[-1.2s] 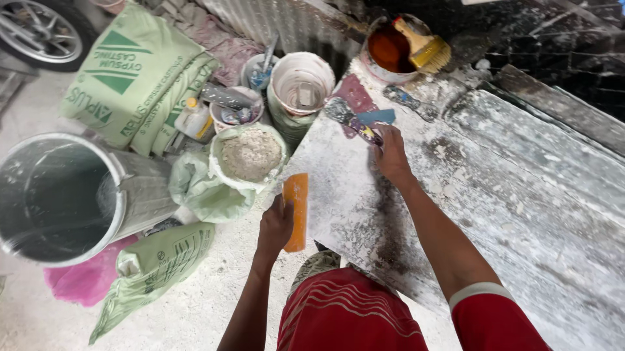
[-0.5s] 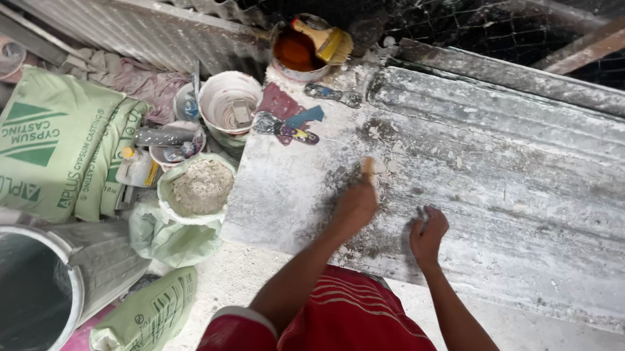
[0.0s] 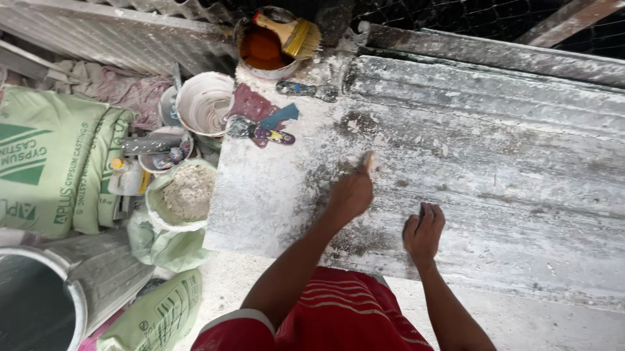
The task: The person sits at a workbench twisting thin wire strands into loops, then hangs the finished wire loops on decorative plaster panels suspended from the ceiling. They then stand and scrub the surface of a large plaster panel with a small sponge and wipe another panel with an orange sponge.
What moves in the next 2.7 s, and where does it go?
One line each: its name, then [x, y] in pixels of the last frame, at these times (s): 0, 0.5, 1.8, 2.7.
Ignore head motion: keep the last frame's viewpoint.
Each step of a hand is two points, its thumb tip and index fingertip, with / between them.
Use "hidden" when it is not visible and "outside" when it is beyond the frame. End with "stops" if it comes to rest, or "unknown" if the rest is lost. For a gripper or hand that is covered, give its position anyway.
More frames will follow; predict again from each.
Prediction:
orange plastic scraper: [368, 170] [311, 111] [398, 148] [408, 186]
left hand: [362, 177]/[353, 166] [315, 121]/[309, 116] [401, 139]/[393, 121] [413, 170]/[401, 156]

